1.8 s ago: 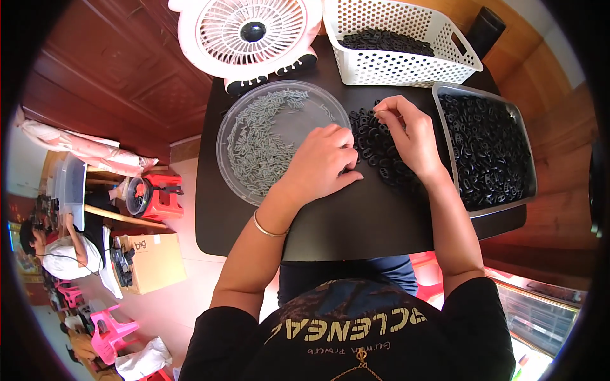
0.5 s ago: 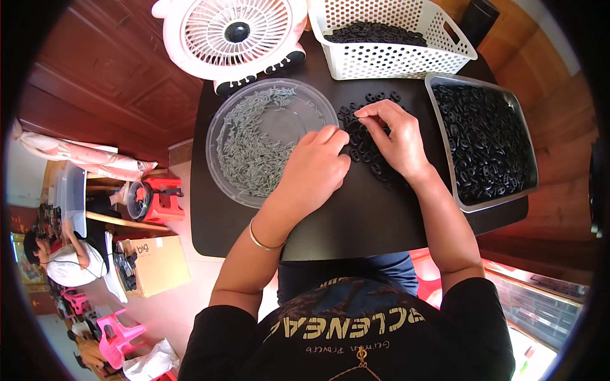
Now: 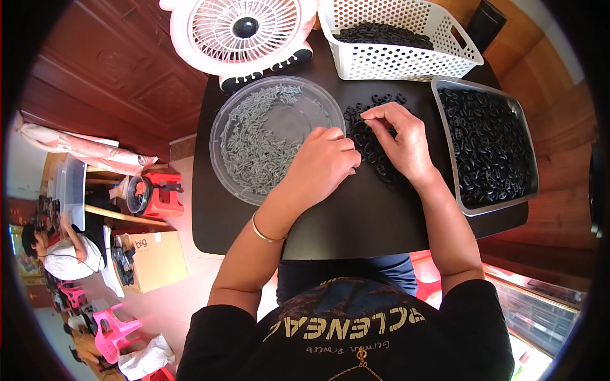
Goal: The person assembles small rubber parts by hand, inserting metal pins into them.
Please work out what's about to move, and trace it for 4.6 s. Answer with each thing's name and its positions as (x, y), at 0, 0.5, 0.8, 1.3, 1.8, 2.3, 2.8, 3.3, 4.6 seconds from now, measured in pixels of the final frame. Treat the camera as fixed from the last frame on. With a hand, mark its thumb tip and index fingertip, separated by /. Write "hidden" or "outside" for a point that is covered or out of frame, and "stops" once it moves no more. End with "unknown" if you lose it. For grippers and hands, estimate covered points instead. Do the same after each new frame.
small gray metal pin: (362, 119) (361, 122) (359, 124) (355, 130) (357, 129) (357, 129) (356, 129) (357, 130) (345, 119)
left hand: (351, 169)/(352, 163) (354, 141)/(354, 137) (342, 123)/(348, 114) (346, 124)/(349, 116) (347, 125)/(351, 117) (349, 127)/(353, 120) (349, 128)/(353, 120) (350, 128)/(350, 122) (339, 123)/(338, 109)
right hand: (377, 121)/(373, 113) (372, 123)/(371, 112) (371, 125)/(369, 118) (363, 131)/(363, 118) (365, 129)/(369, 116) (366, 130)/(369, 117) (365, 129)/(368, 116) (365, 129)/(368, 123) (382, 142)/(384, 131)

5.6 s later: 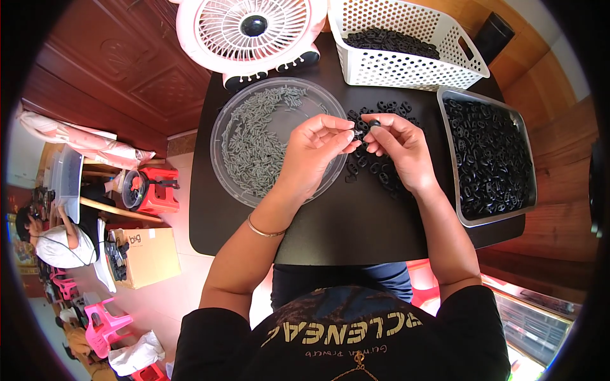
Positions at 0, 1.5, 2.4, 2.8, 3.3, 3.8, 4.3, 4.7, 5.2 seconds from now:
black oval rubber part: (375, 124) (376, 124) (372, 129) (367, 133) (368, 131) (367, 130) (365, 130) (362, 134) (362, 137)
right hand: (379, 128)/(367, 118) (379, 126)/(376, 115) (377, 130)/(373, 115) (374, 134)/(370, 118) (374, 132)/(373, 120) (374, 133)/(373, 121) (373, 135)/(372, 123) (370, 138)/(366, 124) (362, 147)/(361, 121)

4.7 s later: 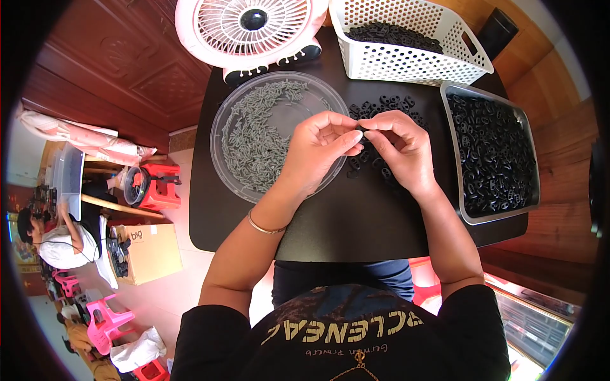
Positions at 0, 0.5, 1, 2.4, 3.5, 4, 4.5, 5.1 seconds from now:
black oval rubber part: (360, 128) (359, 130) (359, 129) (360, 133) outside hidden hidden hidden
black oval rubber part: (364, 129) (364, 131) (363, 129) (365, 134) outside hidden hidden hidden
left hand: (360, 131)/(359, 123) (356, 127)/(357, 120) (354, 123)/(355, 119) (355, 128)/(356, 125) (307, 118)/(307, 109) (313, 133)/(314, 131) (341, 128)/(342, 123) (345, 125)/(352, 121)
right hand: (372, 133)/(369, 119) (365, 142)/(363, 115) (364, 139)/(364, 114) (362, 144)/(364, 119) (404, 2)/outside (377, 156)/(376, 148) (364, 178)/(365, 170) (372, 134)/(369, 125)

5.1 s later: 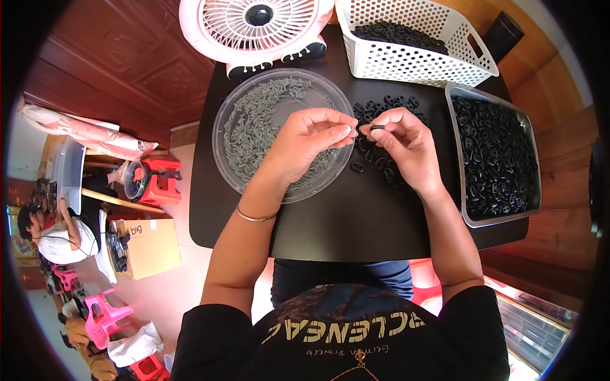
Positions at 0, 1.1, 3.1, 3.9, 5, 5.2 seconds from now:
small gray metal pin: (354, 129) (369, 125) (365, 127) (368, 123) hidden hidden
left hand: (350, 124)/(356, 120) (281, 112)/(287, 99) (363, 133)/(360, 125) (366, 134)/(362, 123) stops

